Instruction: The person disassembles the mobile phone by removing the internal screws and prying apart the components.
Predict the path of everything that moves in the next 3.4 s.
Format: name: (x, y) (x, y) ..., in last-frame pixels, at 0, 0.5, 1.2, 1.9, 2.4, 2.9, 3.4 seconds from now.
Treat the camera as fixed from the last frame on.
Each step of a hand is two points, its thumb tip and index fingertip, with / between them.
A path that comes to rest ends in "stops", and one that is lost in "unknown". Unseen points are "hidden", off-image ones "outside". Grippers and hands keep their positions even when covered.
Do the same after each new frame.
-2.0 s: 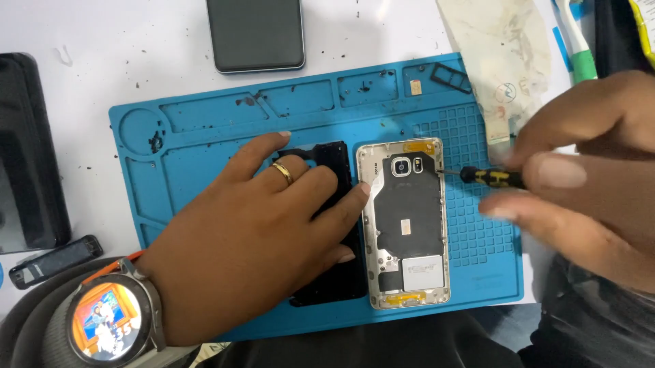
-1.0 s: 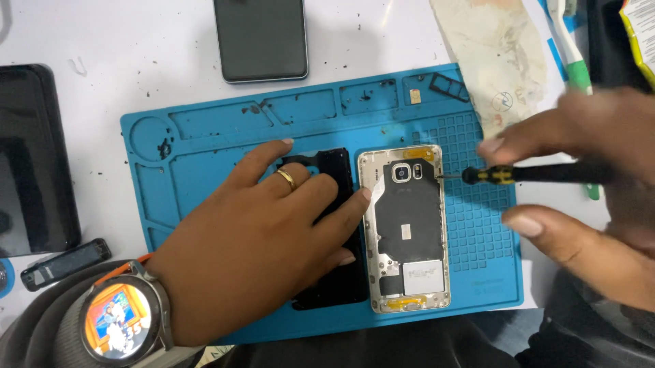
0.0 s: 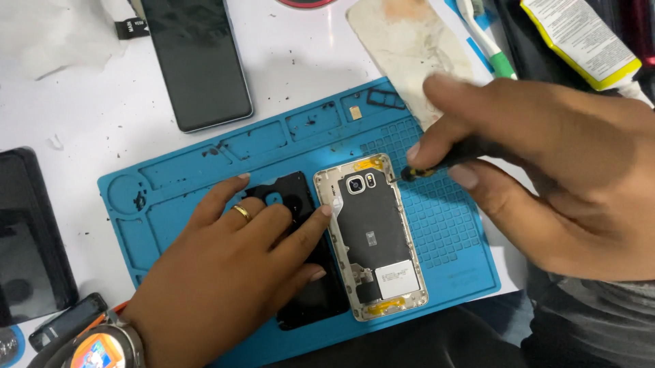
black and yellow precision screwdriver: (450, 156) (495, 130) (394, 178) (394, 169) (396, 182) (374, 253) (536, 154)
left hand: (313, 276)/(325, 217) (319, 272)/(331, 215) (321, 270)/(330, 215) (313, 263)/(329, 211) (312, 273)/(288, 222) (308, 272)/(291, 216) (304, 277)/(316, 209)
right hand: (471, 194)/(440, 117) (469, 170)/(447, 77) (408, 182)/(417, 179) (407, 180)/(428, 176) (393, 202)/(401, 187) (405, 244)/(342, 239) (496, 153)/(506, 178)

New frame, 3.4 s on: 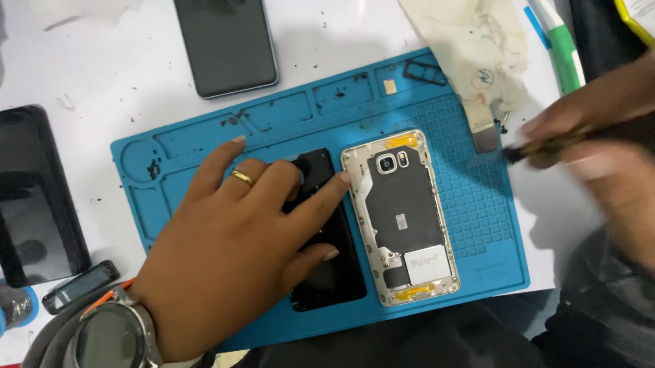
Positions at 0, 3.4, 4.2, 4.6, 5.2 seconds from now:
black and yellow precision screwdriver: (568, 142) (524, 208) (497, 205) (519, 222) (479, 191)
right hand: (524, 139)/(531, 166) (645, 221)/(627, 212) (635, 212)/(616, 206) (579, 211)/(557, 206) (472, 201)/(461, 189)

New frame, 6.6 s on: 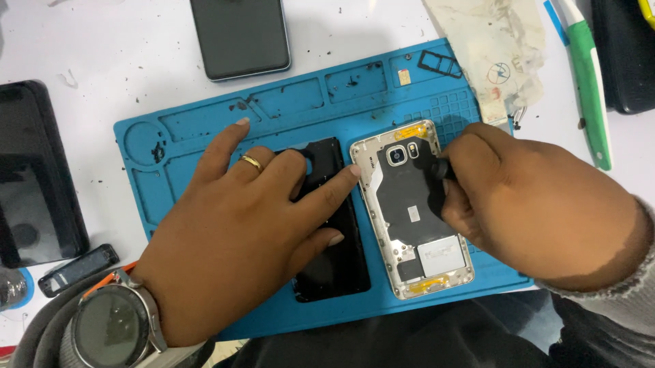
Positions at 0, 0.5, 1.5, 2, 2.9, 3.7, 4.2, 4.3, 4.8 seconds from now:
black and yellow precision screwdriver: (443, 169) (466, 172) (445, 172) (462, 171) (451, 166) (493, 150) (475, 163) (470, 166) (395, 200)
opened gold phone with exposed internals: (411, 210) (411, 210) (411, 210) (411, 210) (411, 210) (412, 209) (402, 211) (400, 211) (398, 202)
left hand: (331, 235)/(349, 172) (330, 237)/(349, 174) (331, 238)/(349, 176) (330, 240)/(350, 174) (329, 236)/(350, 173) (332, 235)/(352, 171) (332, 234)/(346, 168) (331, 236)/(342, 166) (274, 141)/(248, 151)
right hand: (455, 189)/(472, 183) (467, 195)/(468, 179) (451, 187)/(476, 184) (460, 199)/(476, 191) (462, 183)/(484, 180) (483, 167)/(494, 151) (464, 180)/(460, 154) (471, 177)/(457, 154) (399, 203)/(397, 187)

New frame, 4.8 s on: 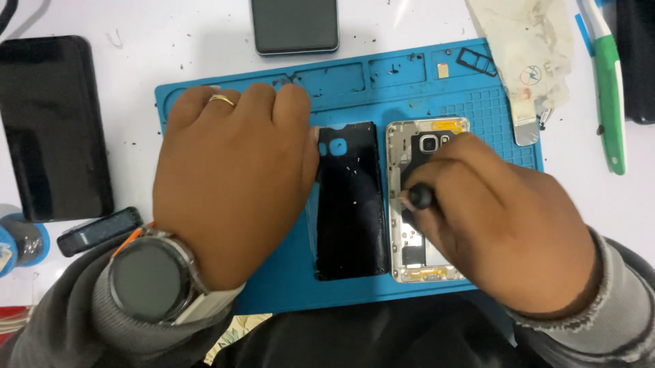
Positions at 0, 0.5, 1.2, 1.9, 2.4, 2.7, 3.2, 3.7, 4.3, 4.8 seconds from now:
black and yellow precision screwdriver: (420, 195) (595, 180) (490, 195) (458, 209) (432, 221) (458, 224) (443, 229) (474, 216) (470, 225) (514, 213)
left hand: (309, 128)/(283, 135) (334, 144)/(312, 150) (293, 160)/(328, 144) (312, 156)/(324, 150) (338, 162)/(320, 158) (338, 166)/(325, 154) (339, 165)/(326, 152) (310, 163)/(327, 151) (339, 167)/(326, 152) (338, 164)/(325, 151)
right hand: (423, 199)/(424, 182) (629, 194)/(604, 144) (455, 219)/(560, 124) (437, 262)/(406, 222) (420, 274)/(466, 227) (449, 238)/(463, 195) (427, 250)/(463, 252) (464, 224)/(515, 149) (449, 225)/(452, 201) (473, 205)/(457, 204)

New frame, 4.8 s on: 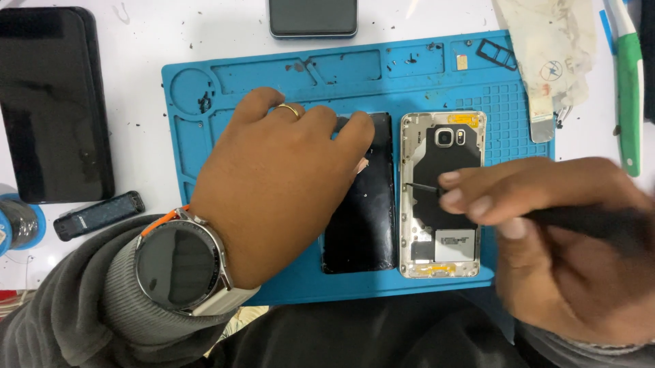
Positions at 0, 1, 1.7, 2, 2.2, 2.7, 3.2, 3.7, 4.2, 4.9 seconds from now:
black and yellow precision screwdriver: (548, 216) (384, 188) (382, 173) (388, 196) (460, 164) (545, 222) (533, 225) (492, 246) (495, 238) (473, 236)
left hand: (357, 159)/(345, 146) (354, 156)/(344, 142) (321, 164)/(348, 142) (331, 161)/(344, 147) (332, 162)/(349, 136) (327, 157)/(341, 147) (351, 163)/(342, 146) (348, 160)/(342, 143) (348, 161)/(342, 144) (343, 158)/(338, 147)
right hand: (506, 206)/(484, 204) (414, 206)/(416, 190) (418, 200)/(428, 194) (406, 204)/(391, 186) (439, 166)/(429, 152) (504, 239)/(481, 194) (500, 236)/(477, 189) (489, 267)/(464, 226) (492, 254)/(517, 265) (465, 266)/(481, 238)

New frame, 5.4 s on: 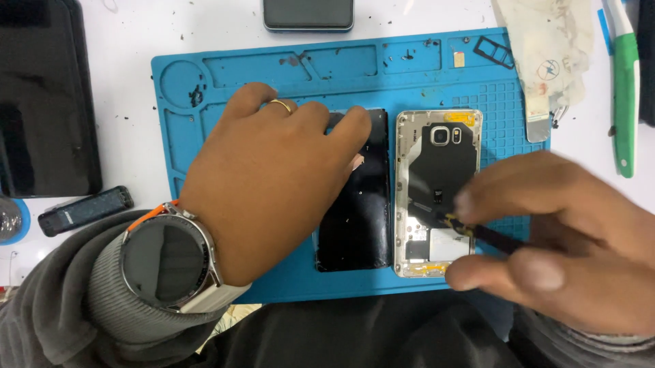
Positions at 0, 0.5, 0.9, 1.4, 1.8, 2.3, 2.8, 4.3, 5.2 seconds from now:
black and yellow precision screwdriver: (491, 237) (493, 249) (494, 248) (515, 236) (521, 235) (575, 210) (401, 197) (403, 195) (522, 211)
right hand: (468, 276)/(511, 266) (500, 288)/(481, 217) (463, 257)/(478, 219) (503, 240)/(470, 211) (509, 259)/(604, 182) (554, 213)/(521, 195) (424, 205)/(430, 193) (429, 207)/(430, 198) (570, 238)/(525, 205)

